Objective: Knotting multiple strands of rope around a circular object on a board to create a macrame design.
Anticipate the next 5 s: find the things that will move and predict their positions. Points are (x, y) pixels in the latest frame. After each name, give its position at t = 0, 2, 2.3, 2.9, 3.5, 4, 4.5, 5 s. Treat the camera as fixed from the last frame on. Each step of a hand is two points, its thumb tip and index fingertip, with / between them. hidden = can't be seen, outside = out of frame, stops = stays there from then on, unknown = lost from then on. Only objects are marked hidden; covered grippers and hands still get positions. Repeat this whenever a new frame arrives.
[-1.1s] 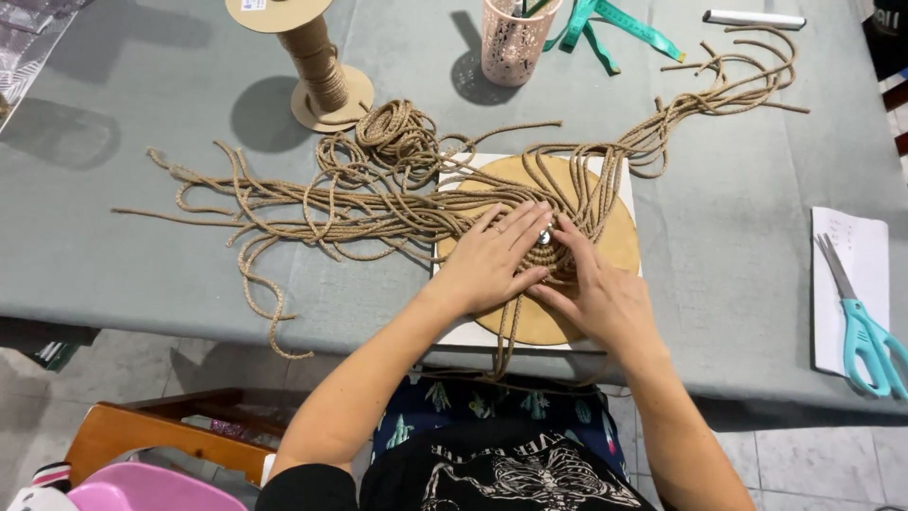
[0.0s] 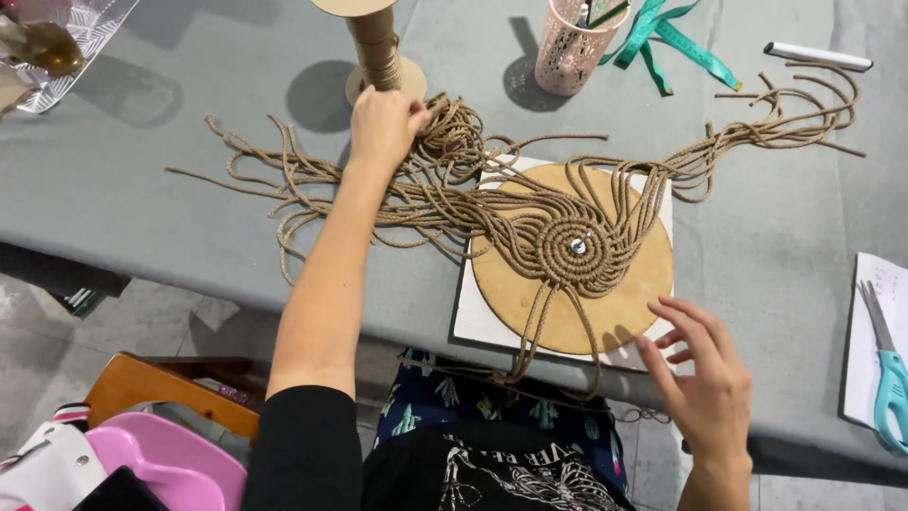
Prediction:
cut length of tan cord: hidden (471, 445) (531, 410) (591, 331) (479, 318) (465, 376) (580, 356) (559, 343)
left hand: (426, 117)/(416, 114) (32, 361)/(27, 358) (175, 343)/(173, 337) (597, 331)/(600, 319) (251, 253)/(245, 255) (281, 417)/(294, 421) (570, 362)/(579, 338) (559, 360)/(555, 366)

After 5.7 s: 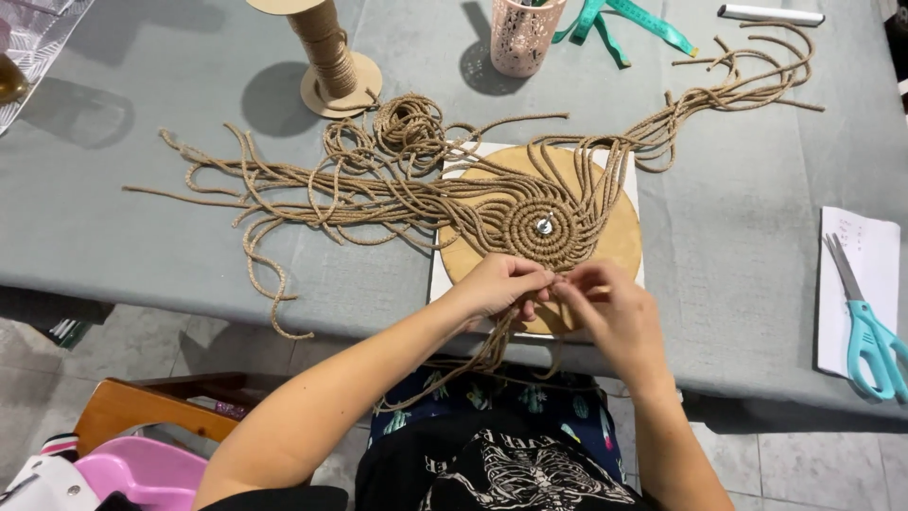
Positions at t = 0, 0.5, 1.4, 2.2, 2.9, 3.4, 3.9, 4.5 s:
cut length of tan cord: (504, 326) (504, 327) (508, 328) (517, 331) (507, 336) (512, 332) (519, 335) (542, 319)
left hand: (553, 276)/(556, 287) (556, 283)/(556, 290) (545, 288)/(555, 296) (565, 282)/(565, 293) (562, 274)/(569, 282) (552, 306)/(551, 276) (571, 287)/(570, 281) (565, 286)/(570, 286)
right hand: (559, 286)/(567, 274) (560, 278)/(556, 273) (563, 280)/(565, 268) (582, 336)/(587, 325) (577, 331)/(585, 295) (593, 290)/(595, 280) (546, 316)/(549, 312) (532, 347)/(532, 347)

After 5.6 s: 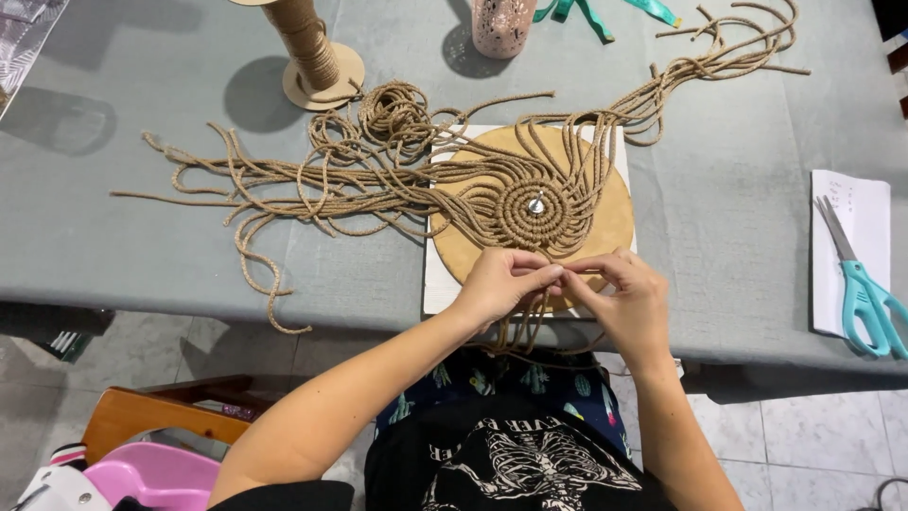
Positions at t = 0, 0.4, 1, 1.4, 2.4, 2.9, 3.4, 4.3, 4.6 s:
cut length of tan cord: (531, 315) (527, 321) (535, 295) (533, 318) (548, 312) (543, 306) (531, 307) (547, 263) (546, 318)
left hand: (563, 271)/(560, 268) (564, 261)/(563, 261) (556, 259)/(559, 255) (559, 280)/(553, 253) (573, 262)/(574, 246) (547, 256)/(540, 243) (536, 255)/(528, 244) (571, 262)/(573, 256) (574, 298)/(581, 281)
right hand: (563, 275)/(568, 266) (540, 298)/(554, 298) (529, 306)/(536, 307) (560, 277)/(570, 251) (576, 257)/(579, 251) (582, 254)/(587, 250) (577, 264)/(574, 250) (584, 245)/(579, 237) (585, 253)/(578, 240)

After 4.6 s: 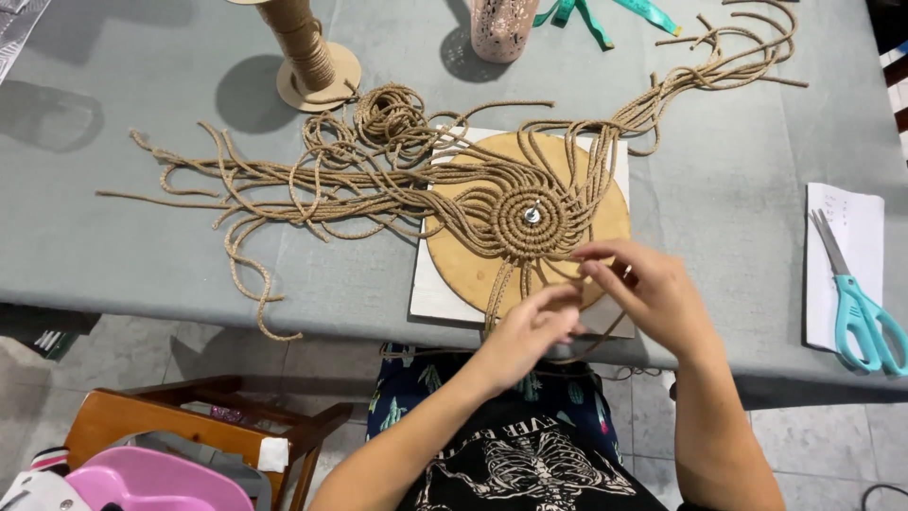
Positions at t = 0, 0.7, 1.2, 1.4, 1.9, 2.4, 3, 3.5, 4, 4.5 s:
left hand: (570, 305)/(578, 287) (549, 262)/(560, 229) (554, 284)/(577, 237) (557, 286)/(573, 237) (565, 294)/(564, 222) (566, 296)/(569, 226) (568, 294)/(570, 225) stops
right hand: (582, 259)/(575, 247) (569, 268)/(573, 248) (652, 268)/(663, 262) (804, 299)/(818, 314) (686, 409)/(676, 375) (570, 246)/(584, 241) (888, 314)/(876, 334) (675, 348)/(671, 314) (612, 238)/(632, 244) outside

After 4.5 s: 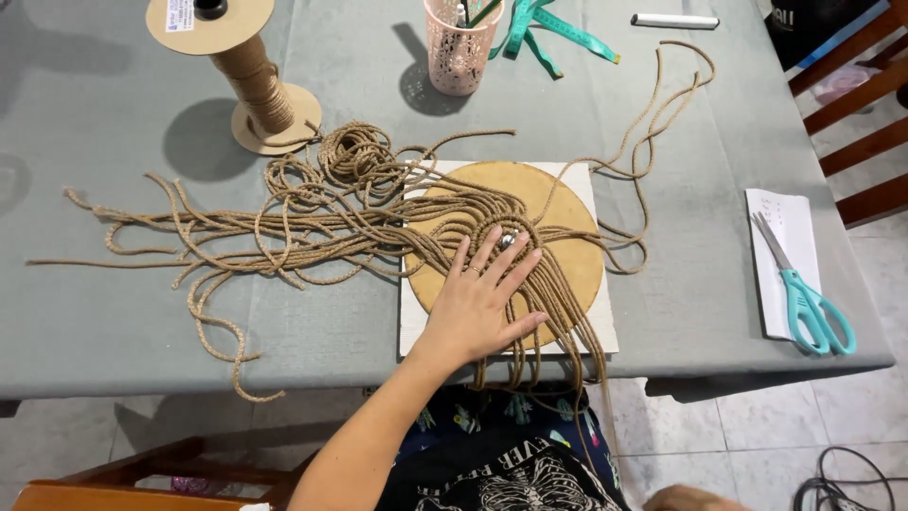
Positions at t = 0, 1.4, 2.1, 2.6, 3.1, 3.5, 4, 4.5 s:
left hand: (549, 317)/(541, 249) (535, 318)/(528, 250) (535, 317)/(531, 253) (441, 331)/(391, 266) (459, 354)/(405, 291) (462, 357)/(408, 295) (463, 355)/(408, 297) (517, 333)/(493, 265)
right hand: outside (649, 334)/(639, 316) (780, 347)/(773, 343) (647, 323)/(634, 286) (558, 207)/(560, 172) (537, 261)/(558, 185) (492, 279)/(508, 208) (521, 269)/(515, 212)

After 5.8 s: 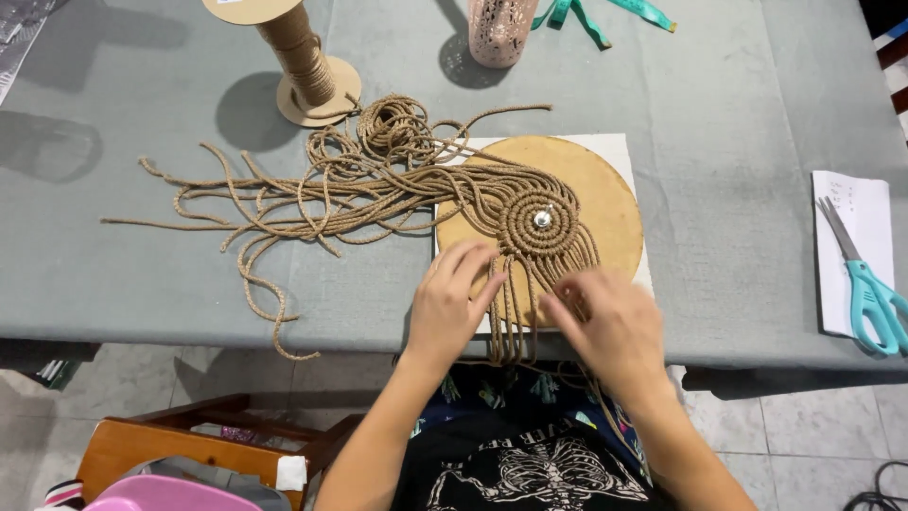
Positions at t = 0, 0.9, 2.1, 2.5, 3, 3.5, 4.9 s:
left hand: (506, 275)/(497, 256) (487, 355)/(464, 359) (533, 248)/(515, 224) (532, 287)/(540, 267) (368, 402)/(371, 379) (560, 309)/(542, 277) (499, 261)/(509, 264)
right hand: (544, 305)/(556, 289) (561, 319)/(576, 313) (569, 284)/(569, 255) (546, 306)/(540, 298) (573, 285)/(569, 278) (559, 285)/(554, 277) (537, 266)/(536, 255)

